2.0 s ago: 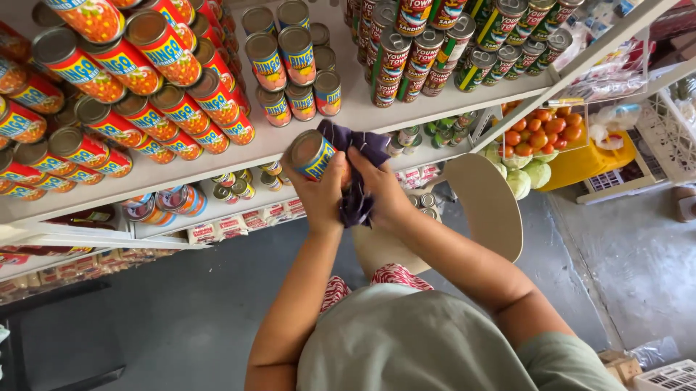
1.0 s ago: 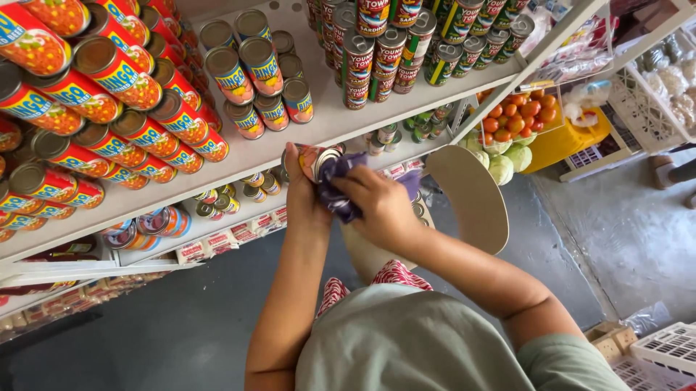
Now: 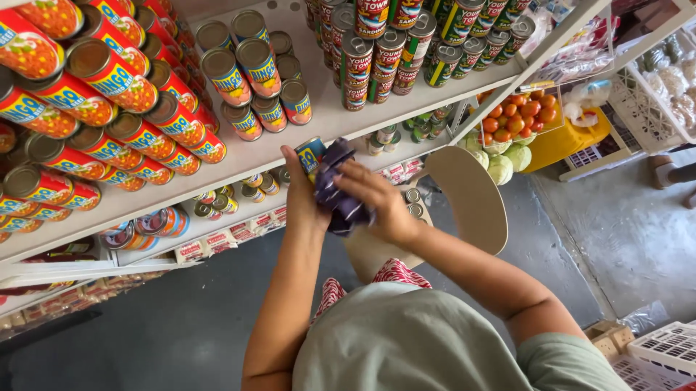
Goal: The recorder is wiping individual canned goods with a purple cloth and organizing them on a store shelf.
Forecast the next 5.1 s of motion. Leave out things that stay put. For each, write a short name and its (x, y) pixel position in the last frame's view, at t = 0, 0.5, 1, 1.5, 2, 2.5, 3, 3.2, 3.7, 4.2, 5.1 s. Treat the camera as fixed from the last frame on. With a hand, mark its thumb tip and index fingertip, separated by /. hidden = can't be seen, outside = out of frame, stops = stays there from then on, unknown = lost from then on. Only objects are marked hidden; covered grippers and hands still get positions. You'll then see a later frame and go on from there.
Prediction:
purple striped cloth: (340, 190) (331, 164) (342, 167) (363, 147) (328, 147) (349, 141) (354, 186) (353, 171) (299, 171) (339, 145) (310, 133)
small red and blue Bingo can: (314, 161) (320, 168) (326, 176) (328, 170) (295, 131) (308, 141) (294, 159) (295, 165) (304, 166) (314, 167) (312, 173)
left hand: (284, 154)/(321, 153) (354, 185)/(332, 160) (352, 189)/(327, 159) (352, 180)/(320, 152) (295, 131)/(277, 111) (332, 150)/(287, 122) (337, 159)/(269, 146) (277, 159)/(264, 149) (277, 157)/(302, 158) (268, 149)/(309, 138) (280, 144)/(303, 144)
right hand: (345, 200)/(334, 176) (345, 188)/(332, 167) (360, 187)/(345, 167) (360, 152)/(359, 141) (325, 166)/(324, 112) (347, 126)/(332, 142) (346, 159)/(345, 162) (341, 180)/(342, 162) (309, 197)/(291, 165) (323, 165)/(316, 154) (312, 169)/(302, 130)

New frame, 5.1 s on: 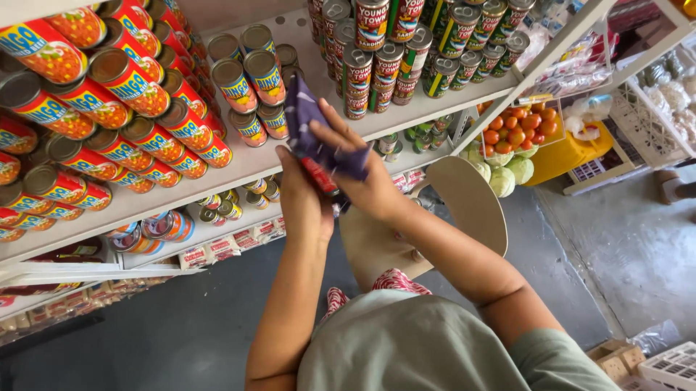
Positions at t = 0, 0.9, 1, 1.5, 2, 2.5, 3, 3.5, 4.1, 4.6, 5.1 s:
purple striped cloth: (318, 136) (342, 174) (354, 185) (338, 165) (331, 146) (317, 133) (316, 130) (315, 126) (326, 126) (318, 133) (400, 205)
small red and blue Bingo can: (319, 176) (319, 173) (318, 170) (306, 98) (291, 53) (290, 64) (292, 54) stops
left hand: (288, 147)/(311, 147) (351, 177)/(318, 149) (340, 174)/(309, 146) (317, 104)/(302, 67) (297, 60)/(290, 12) (305, 62)/(291, 31) (261, 37)/(234, 25) (287, 39)/(256, 34) (282, 62)/(259, 25) (274, 83)/(257, 59) (356, 184)/(353, 169)
right hand: (319, 170)/(309, 133) (344, 196)/(330, 173) (362, 200)/(346, 176) (317, 128)/(320, 106) (313, 120)/(313, 106) (297, 102)/(302, 94) (297, 100)/(302, 90) (297, 95)/(299, 87) (310, 102)/(310, 89) (297, 114)/(291, 88) (382, 188)/(381, 178)

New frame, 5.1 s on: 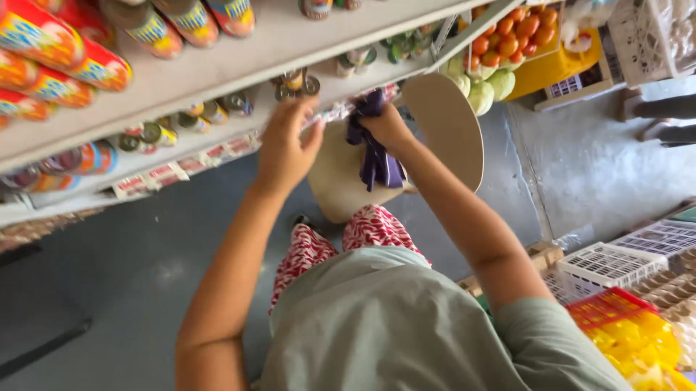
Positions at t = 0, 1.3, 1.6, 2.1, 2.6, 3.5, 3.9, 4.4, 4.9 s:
purple striped cloth: (375, 143) (414, 184) (354, 136) (284, 159) (286, 122) (314, 164) (275, 181) (304, 115) (250, 146)
small red and blue Bingo can: hidden (361, 172) (298, 222) (227, 214) (312, 228) (279, 222) (281, 202) (283, 166) (265, 190)
left hand: (323, 122)/(320, 103) (366, 173)/(354, 161) (281, 198)/(299, 153) (240, 197)/(221, 165) (333, 234)/(317, 198) (262, 210)/(291, 183) (222, 123)/(274, 114) (213, 124)/(266, 154) (218, 116)/(257, 108)
right hand: (356, 120)/(357, 107) (397, 177)/(397, 144) (356, 132)/(361, 103) (316, 127)/(319, 122) (311, 110)/(318, 114) (319, 132)/(305, 125) (300, 193)/(296, 164) (286, 165)/(300, 126) (253, 198)/(266, 163)

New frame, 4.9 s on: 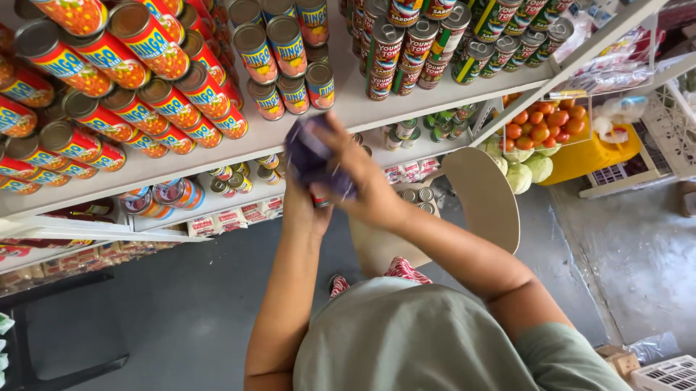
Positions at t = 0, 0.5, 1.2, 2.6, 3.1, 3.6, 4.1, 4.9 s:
purple striped cloth: (315, 157) (338, 182) (322, 192) (337, 174) (337, 146) (351, 149) (385, 121) (390, 132)
small red and blue Bingo can: (320, 193) (309, 159) (315, 154) hidden hidden hidden (329, 157) (339, 151)
left hand: (293, 145)/(318, 143) (289, 144)/(315, 145) (289, 162)/(309, 154) (345, 182)/(328, 145) (356, 156)/(332, 115) (365, 157)/(345, 118) (338, 144)/(326, 123) (303, 133)/(340, 135)
right hand: (312, 194)/(324, 170) (335, 199)/(326, 187) (320, 211)/(311, 190) (351, 189)/(339, 169) (345, 168)/(336, 137) (360, 166)/(352, 135) (368, 138)/(368, 119) (383, 156)/(381, 137)

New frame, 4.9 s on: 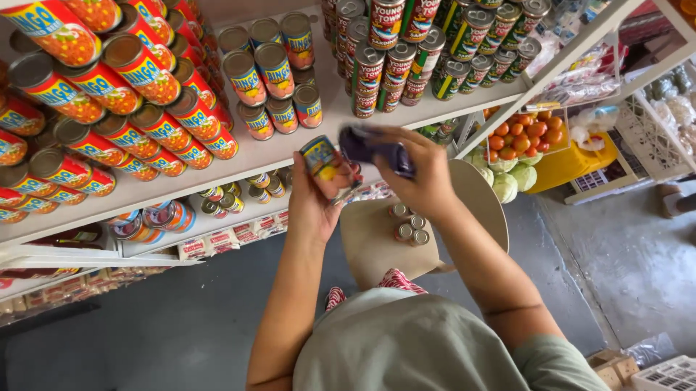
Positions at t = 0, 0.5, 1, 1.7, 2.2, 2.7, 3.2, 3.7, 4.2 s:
purple striped cloth: (375, 149) (354, 176) (372, 171) (379, 169) (325, 129) (323, 126) (324, 126) (345, 154) (425, 230)
small red and blue Bingo can: (328, 168) (326, 162) (315, 175) (323, 159) (312, 62) (312, 70) (311, 67) (308, 62) (308, 62)
left hand: (292, 152)/(329, 153) (300, 150)/(330, 153) (340, 180)/(309, 153) (346, 167)/(315, 131) (309, 72)/(307, 26) (310, 79)/(306, 49) (303, 77)/(301, 55) (300, 83)/(294, 63) (389, 240)/(383, 224)
right hand: (370, 172)/(367, 154) (354, 195)/(347, 179) (373, 193)/(367, 178) (365, 152)/(372, 138) (324, 114)/(326, 87) (323, 110)/(327, 89) (324, 111)/(326, 91) (343, 147)/(342, 112) (421, 222)/(428, 223)

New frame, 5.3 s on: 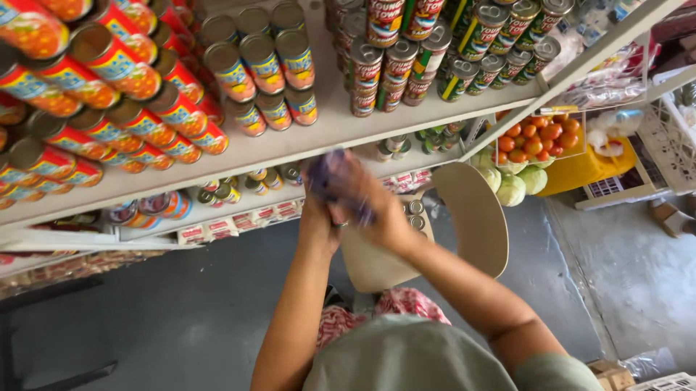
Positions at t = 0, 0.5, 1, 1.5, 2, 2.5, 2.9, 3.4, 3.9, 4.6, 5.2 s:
purple striped cloth: (339, 185) (286, 200) (312, 141) (302, 145) (338, 137) (318, 157) (327, 178) (327, 169) (324, 162) (323, 179) (319, 205)
small red and blue Bingo can: (335, 206) (294, 160) (298, 158) (295, 153) (293, 147) (277, 139) (275, 138) (307, 149) (303, 164) (302, 169) (313, 172)
left hand: (312, 178)/(336, 184) (266, 160)/(300, 168) (254, 141)/(298, 148) (256, 124)/(305, 126) (260, 121)/(285, 121) (257, 129)/(286, 127) (253, 120)/(273, 114) (267, 135)/(316, 137) (334, 175)/(305, 142) (320, 176)/(303, 143) (326, 183)/(309, 147)
right hand: (337, 209)/(329, 191) (290, 214)/(277, 194) (301, 178)/(293, 154) (304, 177)/(293, 155) (331, 159)/(330, 140) (337, 193)/(306, 162) (343, 185)/(325, 161) (340, 184)/(329, 165) (329, 175)/(319, 157) (331, 188)/(307, 168) (339, 208)/(309, 183)

